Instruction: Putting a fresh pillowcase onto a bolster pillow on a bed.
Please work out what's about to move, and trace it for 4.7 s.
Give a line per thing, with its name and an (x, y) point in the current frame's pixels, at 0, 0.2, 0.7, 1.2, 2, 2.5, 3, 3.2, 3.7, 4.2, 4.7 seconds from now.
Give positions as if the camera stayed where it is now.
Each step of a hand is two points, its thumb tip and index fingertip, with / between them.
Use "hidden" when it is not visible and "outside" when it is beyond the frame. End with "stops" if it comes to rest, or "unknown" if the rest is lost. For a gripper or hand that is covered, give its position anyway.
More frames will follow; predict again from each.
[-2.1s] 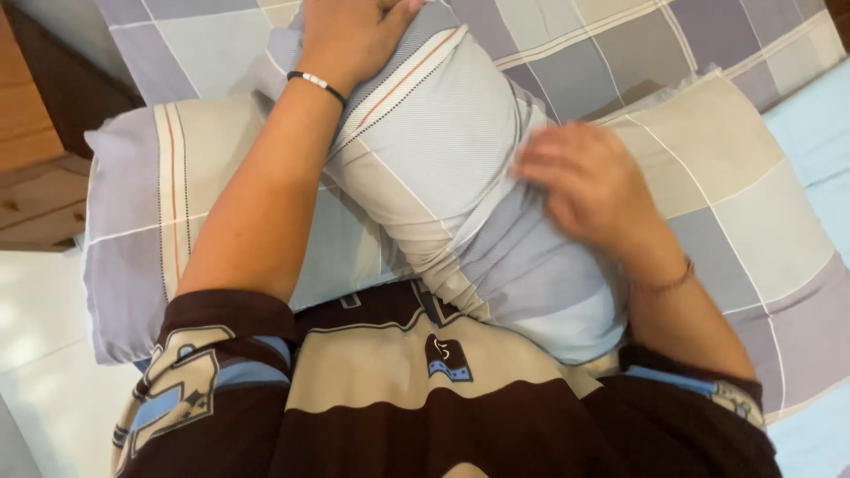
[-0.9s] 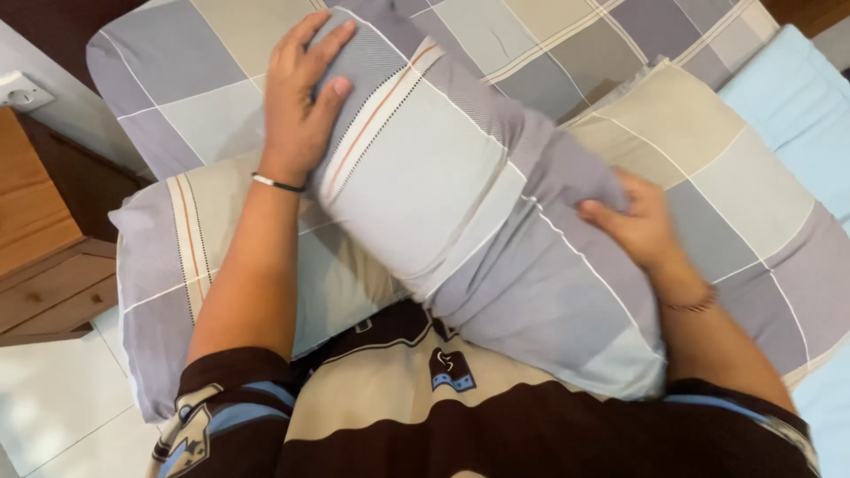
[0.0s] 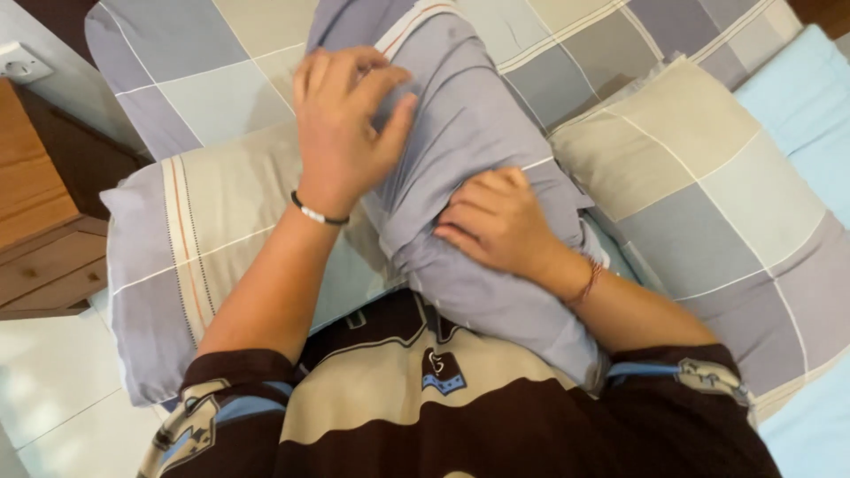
bolster pillow in checked pillowcase: (458, 179) (451, 179) (454, 178) (453, 179) (478, 182) (481, 180) (484, 178) (480, 189) (450, 185) (443, 185) (444, 196)
left hand: (412, 100)/(407, 75) (446, 118)/(434, 73) (434, 72)/(430, 75) (474, 187)/(472, 182) (469, 52)/(482, 41) unknown
right hand: (441, 231)/(453, 218) (431, 235)/(440, 225) (426, 232)/(441, 223) (510, 139)/(509, 139) (521, 136)/(524, 136) (621, 218)/(623, 202) (582, 238)/(587, 243) (577, 296)/(590, 291) (455, 148)/(471, 71) (449, 196)/(472, 101) (447, 197)/(470, 105)

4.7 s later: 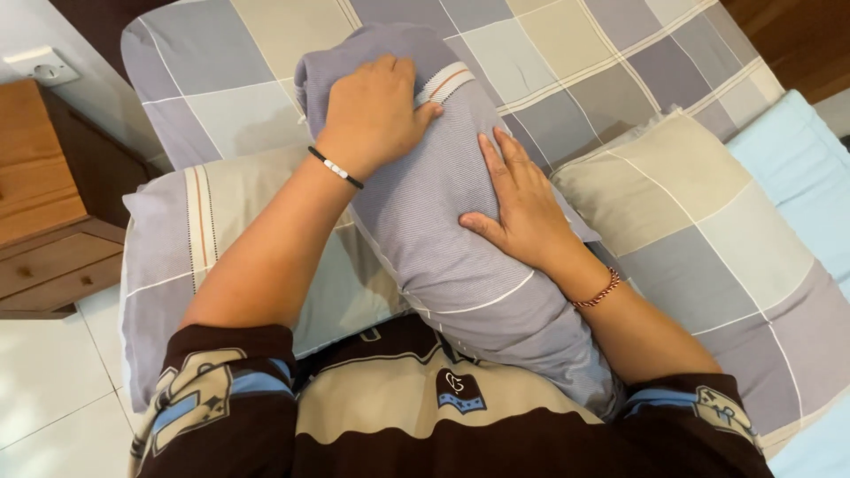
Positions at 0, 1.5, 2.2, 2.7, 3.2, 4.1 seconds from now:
bolster pillow in checked pillowcase: (456, 219) (474, 210) (465, 201) (458, 181) (473, 185) (465, 194)
left hand: (437, 110)/(404, 77) (444, 148)/(435, 145) (441, 146)/(432, 145) (441, 158)/(433, 154) (396, 131)/(398, 103) (401, 92)/(408, 74)
right hand: (459, 220)/(487, 135) (485, 93)/(476, 85) (448, 62)/(446, 59) (505, 133)/(504, 129) (525, 132)/(523, 132) (511, 133)/(509, 127)

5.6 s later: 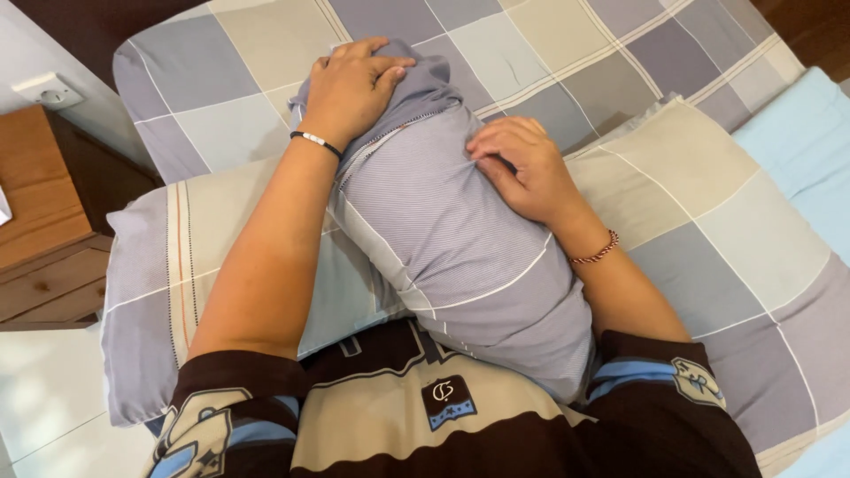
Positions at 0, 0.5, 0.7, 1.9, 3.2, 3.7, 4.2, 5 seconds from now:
bolster pillow in checked pillowcase: (445, 219) (441, 218) (438, 215) (466, 145) (445, 168) (452, 165) (460, 158) (465, 157)
left hand: (401, 70)/(408, 63) (402, 75)/(413, 69) (406, 74)/(417, 68) (433, 70)/(433, 34) (417, 73)/(415, 71) (444, 129)/(441, 122) (447, 136)/(448, 125) (449, 145)/(451, 134)
right hand: (480, 162)/(478, 156) (472, 239)/(477, 238) (475, 262)/(481, 256) (458, 205)/(437, 181) (414, 193)/(414, 154) (474, 131)/(465, 117) (436, 33)/(436, 25) (511, 96)/(510, 95)

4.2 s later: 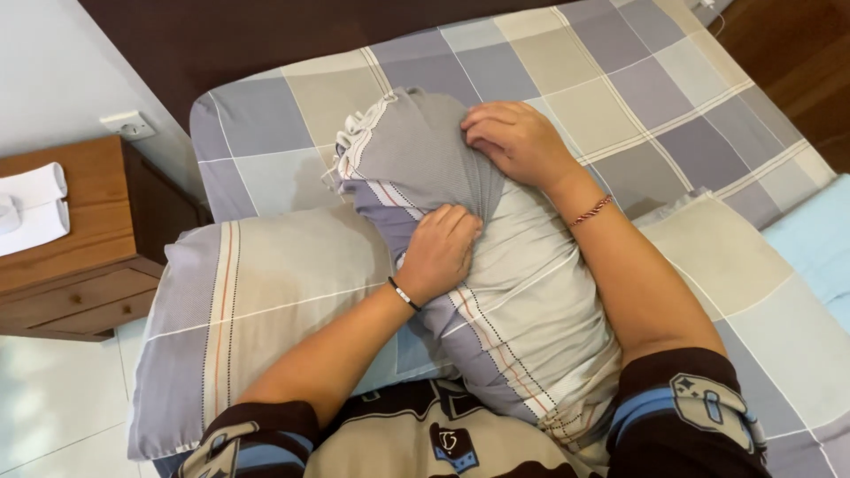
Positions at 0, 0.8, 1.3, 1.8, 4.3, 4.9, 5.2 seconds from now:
bolster pillow in checked pillowcase: (485, 259) (490, 256) (493, 268) (491, 276) (504, 309) (567, 300) (587, 297)
left hand: (474, 236)/(477, 227) (475, 245)/(478, 235) (432, 197)/(433, 182) (421, 276)/(424, 274) unknown
right hand: (473, 145)/(474, 138) (540, 203)/(539, 201) (555, 205)/(550, 204) (545, 213)/(542, 213) (576, 343)/(580, 332) (682, 344)/(680, 316) (586, 369)/(579, 335)

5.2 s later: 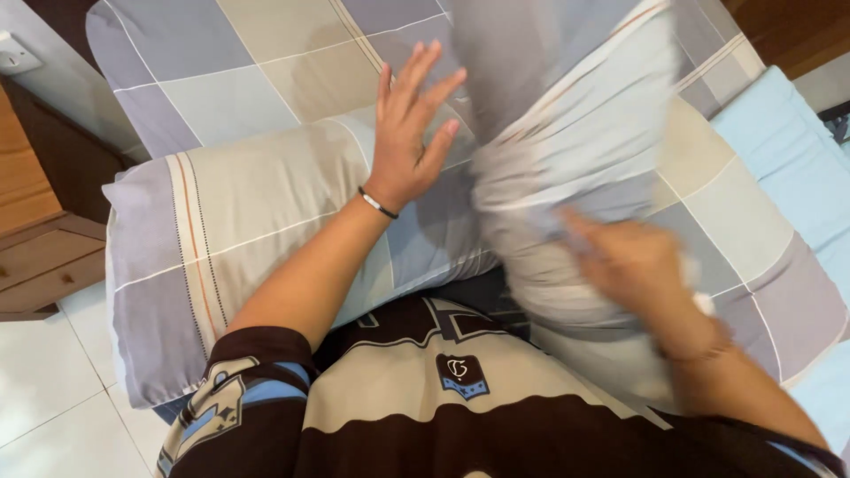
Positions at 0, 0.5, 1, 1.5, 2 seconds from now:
bolster pillow in checked pillowcase: (571, 173) (484, 174) (470, 151) (475, 158) (475, 167)
left hand: (455, 131)/(467, 90) (462, 116)/(474, 88) (404, 36)/(395, 27) (453, 74)/(446, 67) (472, 178)/(467, 162)
right hand: (571, 245)/(565, 210) (510, 151)/(529, 81) (443, 194)/(454, 119) (439, 201)/(451, 134) (455, 207)/(456, 165)

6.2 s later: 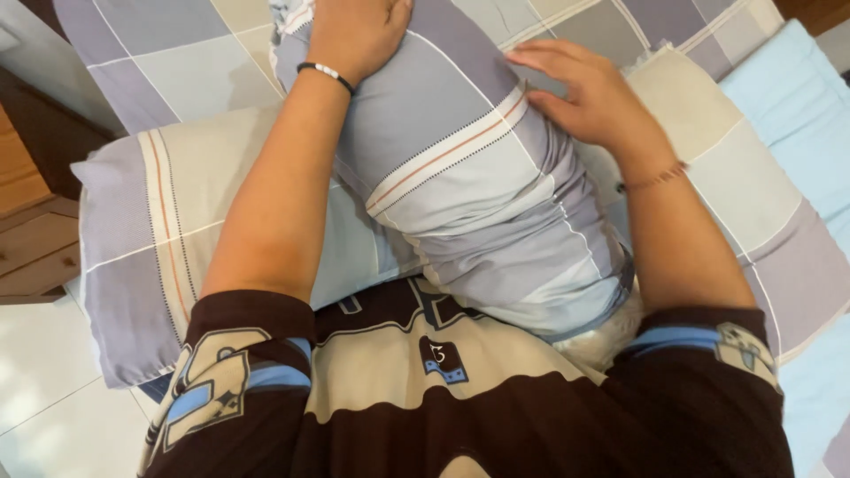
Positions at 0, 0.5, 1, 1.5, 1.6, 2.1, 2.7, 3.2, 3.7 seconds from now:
bolster pillow in checked pillowcase: hidden (445, 154) (446, 160) (455, 163) (453, 158) (452, 158) (454, 145) (448, 139) (468, 139)
right hand: (534, 99)/(519, 70) (511, 100)/(508, 101) (503, 115)/(500, 115) (521, 107)/(516, 108) (522, 107)/(516, 108) (519, 104)/(514, 107) (544, 116)/(543, 83) (450, 152)/(458, 144) (574, 133)/(564, 119)

